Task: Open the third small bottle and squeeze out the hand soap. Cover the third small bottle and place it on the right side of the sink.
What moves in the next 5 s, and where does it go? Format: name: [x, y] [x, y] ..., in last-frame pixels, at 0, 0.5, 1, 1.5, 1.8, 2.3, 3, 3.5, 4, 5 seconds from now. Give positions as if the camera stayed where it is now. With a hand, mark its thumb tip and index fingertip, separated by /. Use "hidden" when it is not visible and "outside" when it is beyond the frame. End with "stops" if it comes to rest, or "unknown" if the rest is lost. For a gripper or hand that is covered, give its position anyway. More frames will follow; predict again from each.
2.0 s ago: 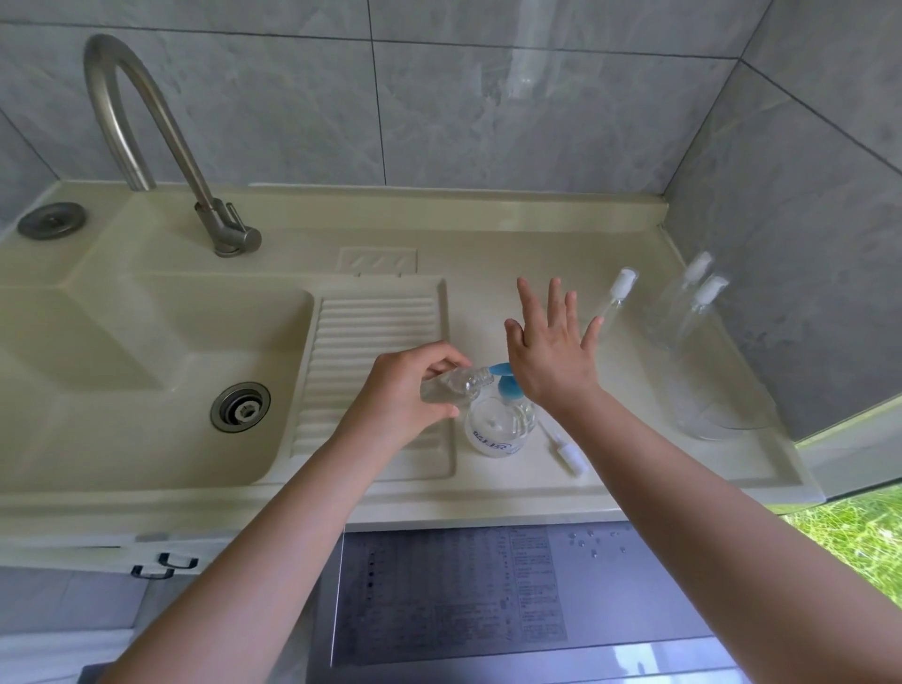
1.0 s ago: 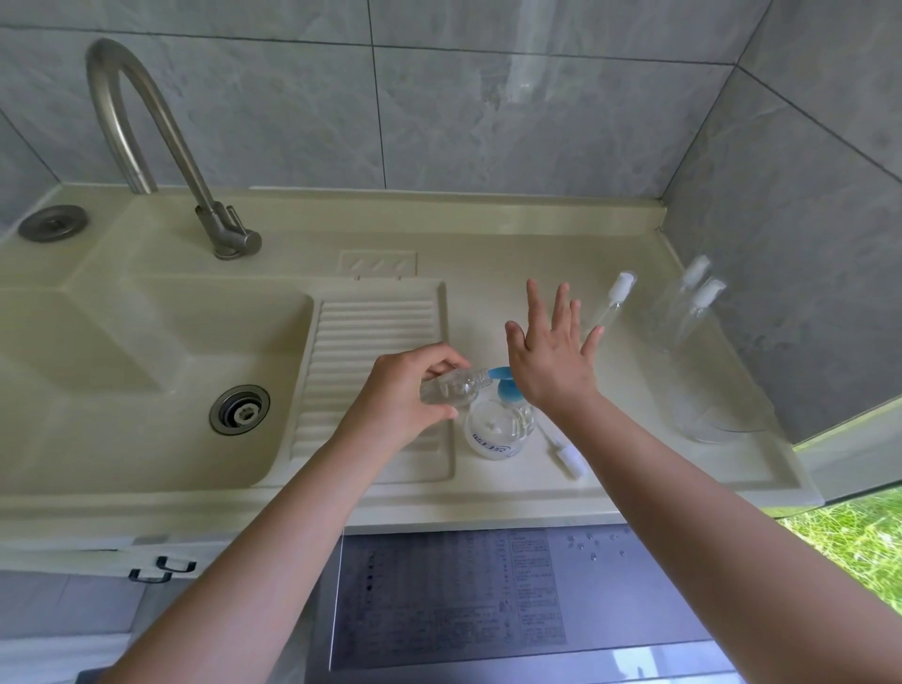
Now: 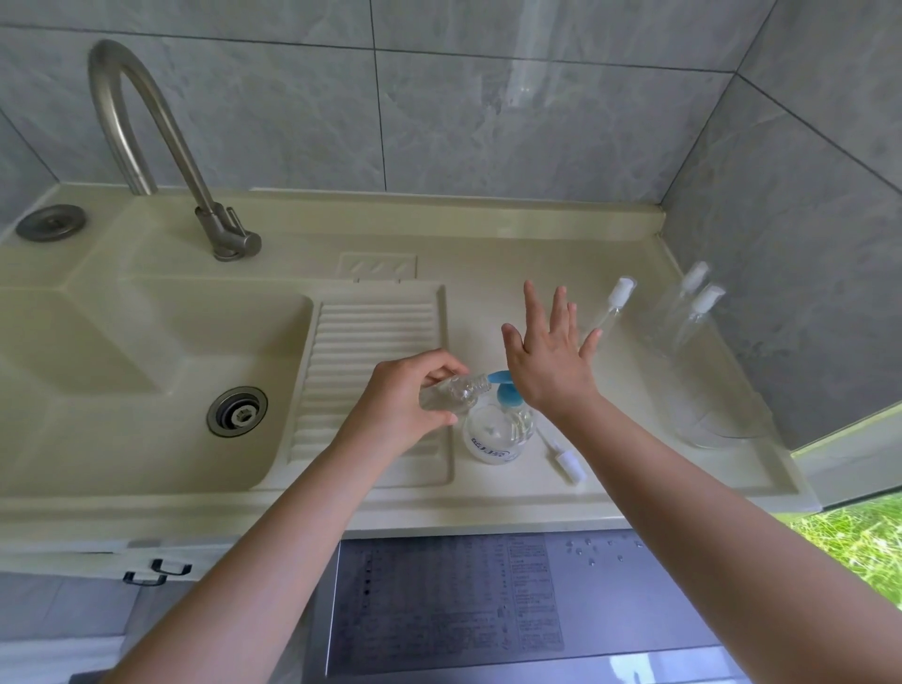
small clear plastic bottle: [450, 394] [450, 391] [445, 409] [442, 427] [444, 429] [455, 428] [550, 429] [544, 423] [531, 421] [575, 425]
white spray cap with tube: [568, 464] [568, 464] [568, 464] [566, 458] [564, 455] [576, 453] [790, 380] [821, 371] [802, 369] [684, 392]
left hand: [459, 424]/[468, 377] [459, 422]/[467, 375] [456, 439]/[452, 395] [462, 451]/[447, 404] [469, 447]/[441, 397] [486, 444]/[448, 394] [578, 446]/[556, 402] [575, 441]/[552, 399] [564, 443]/[542, 398] [609, 452]/[596, 384]
right hand: [513, 326]/[531, 284] [513, 316]/[534, 284] [574, 343]/[586, 304] [544, 444]/[570, 413] [550, 458]/[569, 430] [569, 450]/[575, 434] [730, 360]/[727, 343] [753, 339]/[737, 345] [733, 338]/[721, 340] [643, 395]/[631, 334]

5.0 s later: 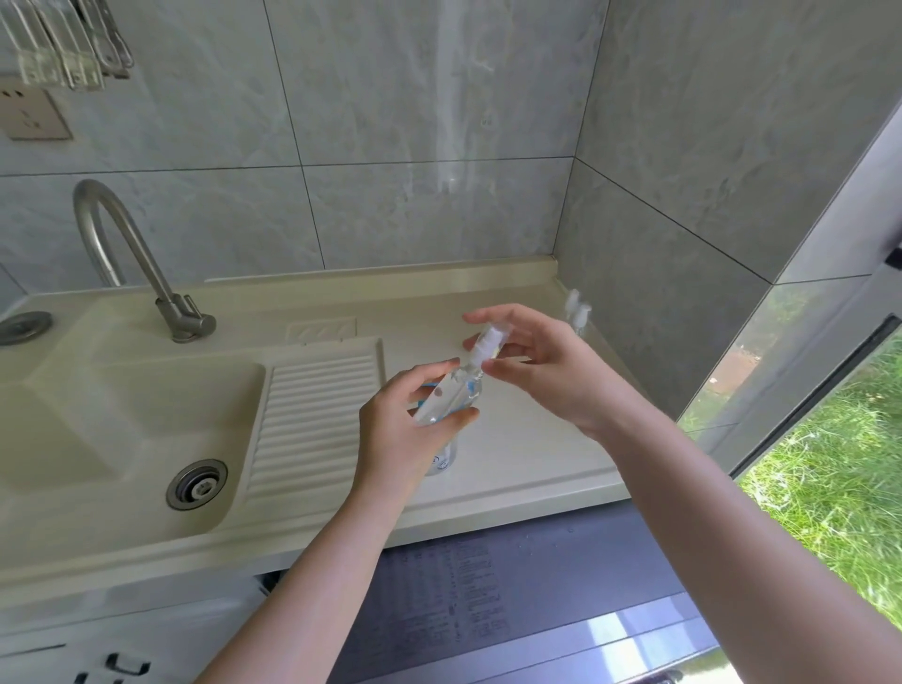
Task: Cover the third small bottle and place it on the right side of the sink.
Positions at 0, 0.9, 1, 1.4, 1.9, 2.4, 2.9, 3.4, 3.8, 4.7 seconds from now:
small clear plastic bottle: [450, 396] [477, 377] [477, 377] [478, 378] [481, 387] [516, 395] [571, 385] [613, 408] [636, 350] [588, 366]
white spray cap with tube: [488, 346] [509, 332] [511, 332] [514, 333] [517, 351] [551, 354] [608, 335] [633, 362] [655, 311] [592, 335]
left hand: [476, 412]/[458, 364] [501, 392]/[484, 344] [505, 394]/[487, 345] [504, 394]/[487, 345] [509, 401]/[491, 351] [543, 405]/[521, 356] [594, 395]/[565, 339] [626, 413]/[599, 372] [577, 372]/[572, 347] [578, 360]/[564, 352]
right hand: [487, 364]/[468, 323] [494, 322]/[477, 276] [506, 321]/[491, 304] [520, 337]/[497, 286] [518, 330]/[519, 334] [542, 335]/[552, 324] [578, 331]/[600, 327] [605, 403]/[617, 389] [629, 342]/[642, 330] [585, 358]/[592, 342]

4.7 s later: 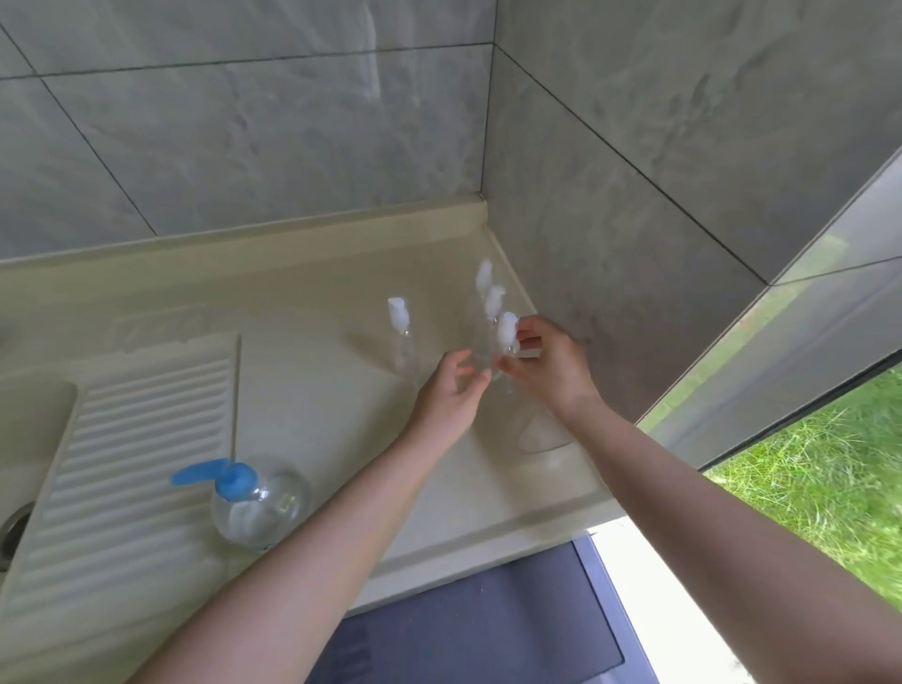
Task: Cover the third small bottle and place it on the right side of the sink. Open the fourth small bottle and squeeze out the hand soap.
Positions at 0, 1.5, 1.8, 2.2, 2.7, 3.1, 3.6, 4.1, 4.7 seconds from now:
small clear plastic bottle: [403, 351] [403, 351] [402, 354] [376, 358] [321, 455] [317, 515] [317, 548] [331, 530] [325, 528]
white spray cap with tube: [399, 313] [399, 313] [402, 315] [391, 298] [322, 374] [312, 468] [288, 472] [302, 459] [286, 468]
left hand: [487, 370]/[473, 352] [393, 386]/[380, 358] [377, 398]/[363, 367] [369, 399]/[349, 356] [356, 465]/[318, 431] [340, 551]/[292, 525] [346, 567]/[296, 547] [359, 555]/[309, 531] [350, 551]/[301, 523]
right hand: [499, 362]/[510, 337] [397, 321]/[390, 275] [397, 325]/[382, 292] [388, 315]/[374, 253] [298, 384]/[352, 220] [265, 476]/[324, 396] [260, 509]/[334, 348] [299, 466]/[318, 350] [246, 483]/[325, 344]

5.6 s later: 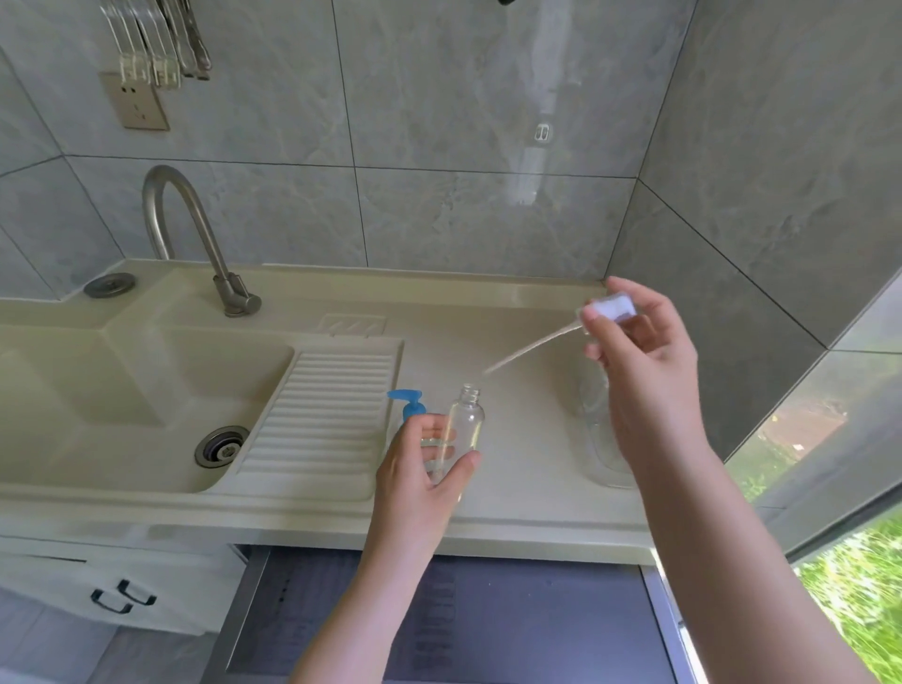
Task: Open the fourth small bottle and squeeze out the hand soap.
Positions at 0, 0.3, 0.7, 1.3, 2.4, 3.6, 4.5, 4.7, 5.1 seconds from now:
small clear plastic bottle: [459, 433] [411, 429] [346, 435] [323, 418] [358, 406] stops
white spray cap with tube: [607, 312] [546, 403] [487, 458] hidden [429, 452] stops
left hand: [476, 452]/[452, 426] [428, 450]/[402, 420] [362, 451]/[339, 420] [334, 441]/[320, 411] [352, 426]/[351, 392] [353, 429]/[355, 396] stops
right hand: [586, 311]/[606, 286] [536, 400]/[555, 400] [490, 463]/[503, 465] [469, 418]/[473, 418] [413, 360]/[423, 363] [432, 370]/[427, 363] [421, 361]/[428, 352] [426, 367]/[430, 357] [423, 364]/[435, 346]

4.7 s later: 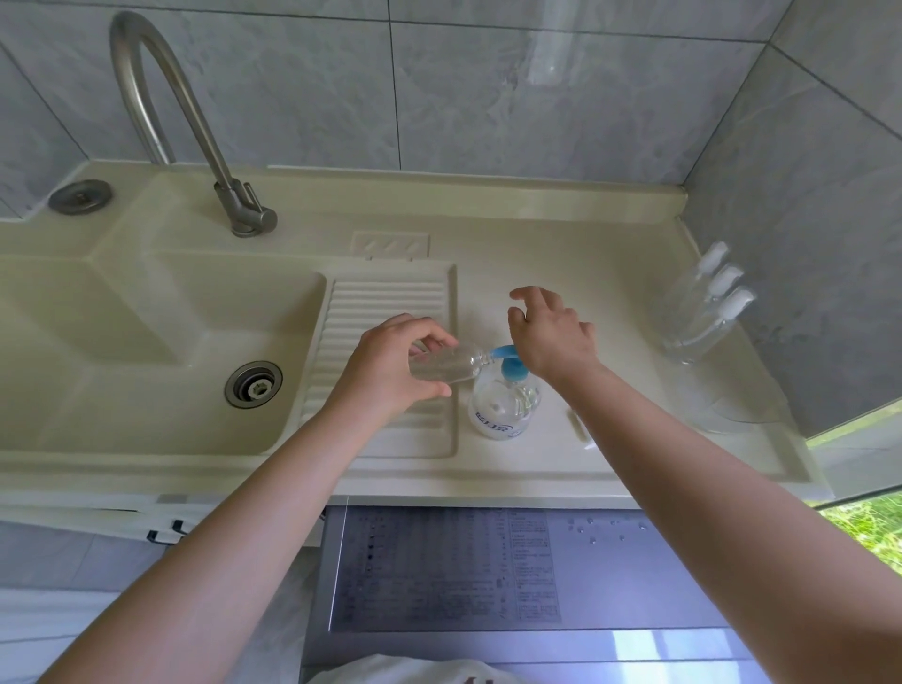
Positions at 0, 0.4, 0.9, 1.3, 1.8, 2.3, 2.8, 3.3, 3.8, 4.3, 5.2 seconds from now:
right hand: [521, 308]/[516, 293] [516, 304]/[524, 280] [516, 298]/[535, 259] [518, 294]/[534, 250] [519, 299]/[532, 257] [523, 302]/[532, 262] [524, 303]/[531, 262] [524, 308]/[529, 268] stops

